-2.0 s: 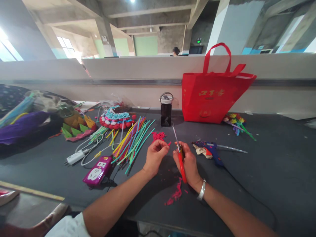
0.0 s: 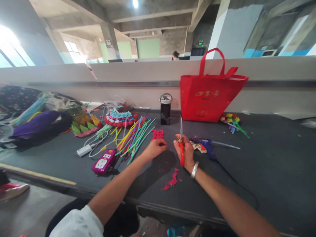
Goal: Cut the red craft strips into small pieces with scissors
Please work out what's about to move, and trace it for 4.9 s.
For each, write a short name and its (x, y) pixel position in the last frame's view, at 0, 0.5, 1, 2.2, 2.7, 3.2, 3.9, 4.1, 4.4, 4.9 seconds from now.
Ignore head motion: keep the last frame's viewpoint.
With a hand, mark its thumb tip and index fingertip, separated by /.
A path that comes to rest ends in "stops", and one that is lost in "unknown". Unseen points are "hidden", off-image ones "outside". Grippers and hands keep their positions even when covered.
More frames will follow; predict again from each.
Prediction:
scissors with red and yellow handles: (181, 142) (181, 143) hidden (185, 138) (183, 139) (181, 139) (179, 141) (178, 142) (172, 145) (172, 145)
short red craft strip: hidden (172, 176) (172, 145) (175, 141) (173, 142) (172, 142) (170, 145) (166, 137) (162, 135) (162, 136)
left hand: (168, 148)/(168, 148) (172, 181)/(175, 182) (174, 148)/(172, 147) (175, 176)/(179, 173) (169, 173)/(171, 173) (173, 144)/(173, 145) (171, 147)/(171, 147) (167, 140)/(167, 140) (164, 137)/(164, 138) (165, 138)/(164, 138)

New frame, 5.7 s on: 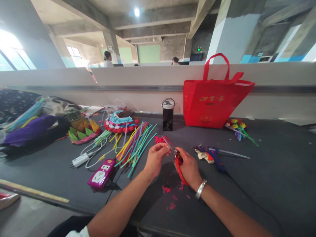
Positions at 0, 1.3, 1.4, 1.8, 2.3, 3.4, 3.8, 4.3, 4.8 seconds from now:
scissors with red and yellow handles: (177, 155) (186, 152) (186, 153) (187, 150) (185, 151) (176, 156) stops
short red craft strip: (167, 145) (175, 154) (174, 154) (175, 153) (175, 154) (167, 145) stops
left hand: (170, 147)/(169, 148) (174, 157)/(174, 158) (174, 158)/(175, 158) (175, 154)/(175, 155) (174, 157)/(175, 158) (169, 147)/(167, 147) (169, 147)/(168, 147) stops
right hand: (178, 158)/(174, 150) (178, 154)/(178, 145) (178, 154)/(178, 145) (179, 152)/(179, 144) (179, 153)/(178, 146) (178, 160)/(174, 150) stops

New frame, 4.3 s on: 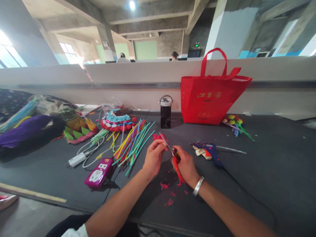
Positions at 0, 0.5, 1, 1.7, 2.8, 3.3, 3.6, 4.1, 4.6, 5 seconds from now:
scissors with red and yellow handles: (174, 153) (174, 153) (183, 150) (187, 148) (187, 148) (185, 149) (185, 148) (187, 149) stops
short red craft strip: (164, 143) (166, 143) (169, 145) (174, 150) (174, 153) (173, 151) (171, 147) (173, 149) (174, 151) (172, 148)
left hand: (166, 144)/(165, 144) (168, 145)/(167, 145) (169, 148)/(169, 150) (173, 152)/(171, 154) (171, 153)/(172, 154) (174, 154)/(172, 155) (171, 150)/(171, 152) (173, 152)/(173, 153) (174, 153)/(174, 155) (173, 151)/(173, 152)
right hand: (175, 157)/(171, 149) (174, 156)/(171, 149) (177, 150)/(177, 143) (178, 148)/(179, 142) (178, 149)/(178, 142) (177, 149)/(177, 143) (178, 150)/(177, 142) stops

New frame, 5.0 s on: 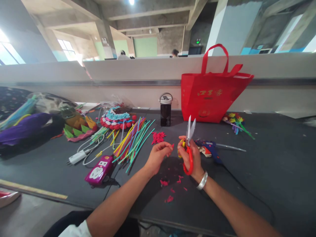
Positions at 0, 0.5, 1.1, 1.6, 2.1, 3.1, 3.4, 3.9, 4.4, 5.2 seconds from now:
scissors with red and yellow handles: (188, 145) (175, 151) (175, 150) (176, 149) (174, 151) (173, 152) (174, 152) (174, 151) (181, 147) (184, 144)
short red craft strip: (172, 145) (164, 138) (164, 139) (164, 139) (162, 136) (167, 141) (167, 142) (168, 142) (172, 147) (156, 137)
left hand: (173, 149)/(173, 150) (166, 142)/(164, 143) (167, 142)/(165, 143) (165, 141)/(164, 142) (164, 140)/(163, 143) (168, 143)/(167, 145) (169, 144)/(167, 145) (169, 144)/(168, 146) (172, 150)/(171, 153) (158, 137)/(158, 138)
right hand: (180, 147)/(179, 140) (177, 155)/(173, 145) (176, 154)/(172, 146) (176, 153)/(173, 145) (175, 155)/(171, 146) (175, 156)/(172, 145) (175, 156)/(172, 146) (175, 154)/(172, 147) (175, 150)/(175, 140) (179, 144)/(178, 140)

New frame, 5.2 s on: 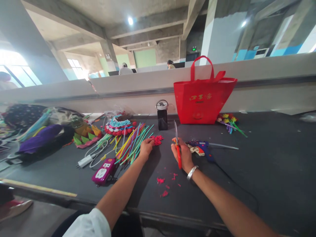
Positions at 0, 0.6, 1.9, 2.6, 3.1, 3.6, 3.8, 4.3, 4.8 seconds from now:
scissors with red and yellow handles: (177, 145) (176, 146) (177, 145) (175, 146) (178, 144) (179, 144) (183, 142) (193, 139) (190, 139)
small red strip offcut: (165, 194) (165, 194) (166, 152) (166, 153) hidden hidden hidden hidden hidden
bunch of red fuzzy trimmings: (164, 182) (164, 182) (164, 182) (164, 182) (164, 182) (164, 182) (164, 182) (164, 194) (168, 187)
left hand: (156, 140)/(155, 142) (159, 173)/(161, 172) (164, 155)/(165, 155) (169, 153)/(168, 156) (168, 157)/(167, 160) (157, 170)/(159, 163) (156, 154)/(159, 153) (184, 172)/(186, 176) (179, 142)/(181, 144)
right hand: (173, 145)/(172, 141) (172, 146)/(171, 142) (170, 147)/(170, 143) (169, 148)/(168, 143) (171, 146)/(172, 141) (172, 145)/(173, 140) (176, 142)/(177, 138) (185, 139)/(188, 136) (182, 140)/(184, 134)

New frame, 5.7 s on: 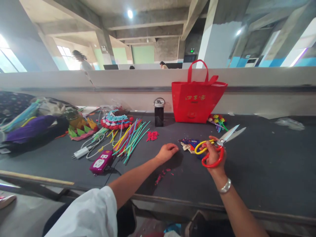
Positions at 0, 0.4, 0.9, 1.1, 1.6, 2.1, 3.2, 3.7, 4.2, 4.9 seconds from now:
scissors with red and yellow handles: (219, 144) (219, 145) (223, 144) (228, 144) (227, 144) (227, 147) (222, 147) stops
bunch of red fuzzy trimmings: (162, 176) (161, 177) (168, 175) (171, 175) (171, 177) (166, 181) hidden hidden hidden hidden
left hand: (179, 150)/(179, 152) (171, 166)/(168, 162) (184, 182)/(185, 174) (177, 153)/(179, 150) (179, 166)/(183, 161) (167, 191)/(169, 173) (188, 191)/(191, 185) (151, 196)/(163, 188) (157, 182)/(161, 176) (160, 176)/(162, 181)
right hand: (208, 141)/(210, 137) (207, 143)/(209, 138) (211, 140)/(214, 136) (214, 140)/(217, 137) (213, 141)/(216, 137) (213, 145)/(216, 140) (209, 147)/(211, 141) stops

